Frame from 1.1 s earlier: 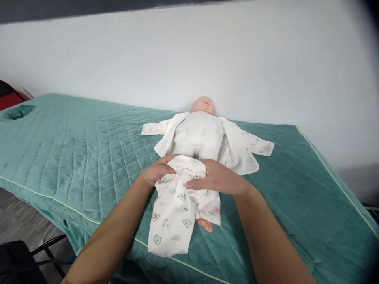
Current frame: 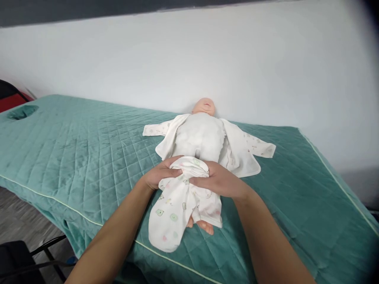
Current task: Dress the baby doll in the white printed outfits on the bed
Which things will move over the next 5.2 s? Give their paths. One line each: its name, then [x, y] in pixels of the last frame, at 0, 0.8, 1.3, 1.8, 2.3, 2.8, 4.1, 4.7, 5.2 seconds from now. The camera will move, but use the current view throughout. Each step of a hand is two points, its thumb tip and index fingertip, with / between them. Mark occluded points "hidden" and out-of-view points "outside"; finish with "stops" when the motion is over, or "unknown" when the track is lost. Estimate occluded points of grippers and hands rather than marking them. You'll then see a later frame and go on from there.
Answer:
white printed baby pants: [182, 197] [188, 200] [192, 212] [200, 228] [192, 224] [191, 221] [179, 211] [180, 215] [181, 207]
left hand: [184, 171]/[191, 164] [186, 186]/[191, 174] [186, 198]/[184, 195] [184, 246]/[182, 232] [165, 222]/[164, 207] [166, 207]/[170, 201] [168, 156]/[169, 168] [167, 207]/[168, 207] [170, 171]/[168, 172]
right hand: [189, 180]/[184, 177] [186, 183]/[187, 171] [191, 179]/[189, 180] [195, 185]/[192, 186] [187, 193]/[188, 188] [183, 190]/[188, 188] [183, 187]/[183, 181] [185, 183]/[188, 180] [189, 191]/[187, 177]

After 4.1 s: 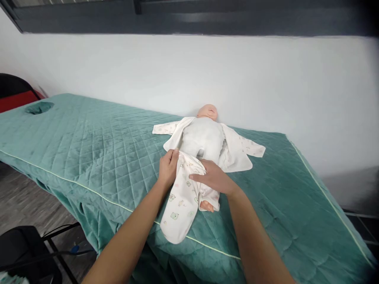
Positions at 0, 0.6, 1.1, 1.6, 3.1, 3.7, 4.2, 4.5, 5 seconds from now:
white printed baby pants: [186, 192] [187, 194] [187, 190] [193, 183] [191, 177] [191, 185] [194, 178] [193, 176] [195, 181]
left hand: [178, 149]/[177, 160] [178, 186]/[177, 189] [179, 161]/[176, 163] unknown
right hand: [190, 174]/[189, 170] [192, 170]/[193, 169] [195, 177]/[192, 167] [199, 166]/[200, 165] [199, 158]/[197, 157] [192, 178]/[188, 170] [194, 166]/[191, 164] [196, 160]/[194, 161] [201, 163]/[198, 166]

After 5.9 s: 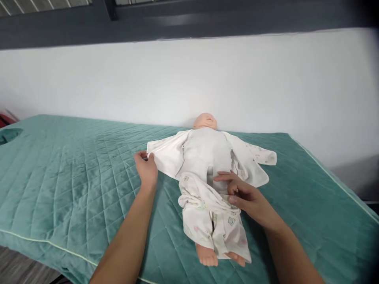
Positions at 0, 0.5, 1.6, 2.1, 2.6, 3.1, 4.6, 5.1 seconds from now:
white printed baby pants: [210, 215] [212, 216] [208, 196] [208, 198] [208, 197] [209, 198] stops
white long-sleeved baby shirt: [168, 155] [174, 147] stops
left hand: [152, 152]/[148, 152] [202, 187]/[199, 185] [187, 154]/[184, 160] [186, 156]/[184, 161] [181, 155]/[179, 161] [186, 157]/[185, 163] [186, 167]/[185, 164] [186, 161]/[187, 159]
right hand: [226, 195]/[236, 199] [233, 195]/[238, 196] [223, 162]/[229, 167] [225, 169]/[225, 165] [229, 160]/[232, 158] [230, 166]/[228, 162] [228, 168]/[230, 164] [228, 167]/[229, 160]

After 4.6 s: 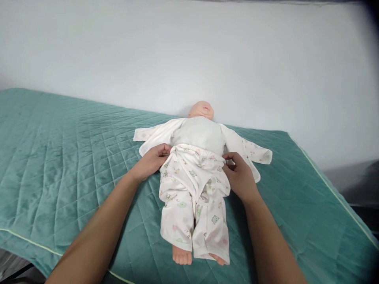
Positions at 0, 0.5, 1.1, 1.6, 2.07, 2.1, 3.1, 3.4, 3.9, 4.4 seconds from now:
white printed baby pants: [195, 194] [195, 196] [198, 194] [198, 195] [195, 197] [196, 197] [196, 200] [196, 198] [197, 195] [196, 179]
baby doll: [198, 138] [198, 138] [198, 136] [201, 136] [201, 135] [201, 134] [201, 127] stops
left hand: [174, 159]/[173, 156] [174, 152]/[176, 150] [179, 158]/[187, 156] [185, 156]/[190, 153] [187, 151]/[189, 150] [187, 151]/[189, 149] [192, 157]/[193, 151] [193, 155]/[192, 151] [190, 146]/[185, 148] [191, 126]/[186, 130]
right hand: [219, 163]/[222, 159] [219, 162]/[222, 155] [212, 161]/[221, 151] [215, 158]/[224, 151] [216, 156]/[220, 153] [217, 156]/[220, 153] [211, 161]/[217, 160] [212, 158]/[219, 162] [209, 159]/[215, 159] [211, 131]/[216, 135]

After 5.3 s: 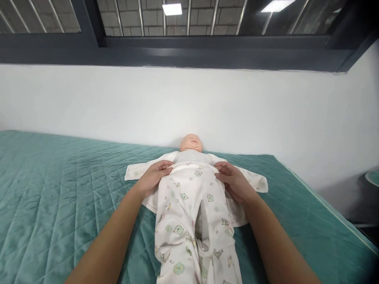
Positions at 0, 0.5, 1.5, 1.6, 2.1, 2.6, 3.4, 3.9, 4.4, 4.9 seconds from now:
white printed baby pants: [194, 217] [194, 221] [194, 228] [195, 232] [196, 224] stops
left hand: [174, 168]/[174, 165] [169, 168]/[164, 170] [174, 170]/[173, 179] [175, 172]/[172, 183] [172, 169]/[171, 177] [174, 168]/[172, 175] [174, 173]/[172, 175] [166, 166]/[168, 167] [176, 172]/[172, 180] [176, 172]/[178, 177]
right hand: [216, 173]/[217, 166] [219, 181]/[215, 180] [211, 178]/[212, 181] [210, 182]/[212, 182] [212, 174]/[212, 184] [209, 181]/[206, 181] [207, 182]/[206, 179] [210, 180]/[207, 172] [207, 183]/[203, 177] [206, 180]/[203, 173]

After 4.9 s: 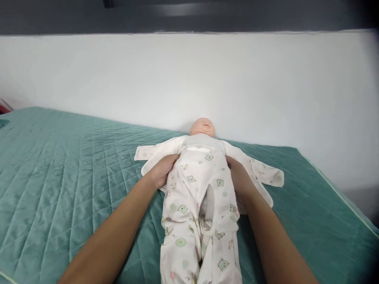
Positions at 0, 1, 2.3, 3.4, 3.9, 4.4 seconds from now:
left hand: [185, 157]/[187, 161] [186, 171]/[192, 158] [192, 163]/[194, 157] [195, 158]/[196, 156] [193, 154]/[197, 152] [192, 158]/[193, 155]

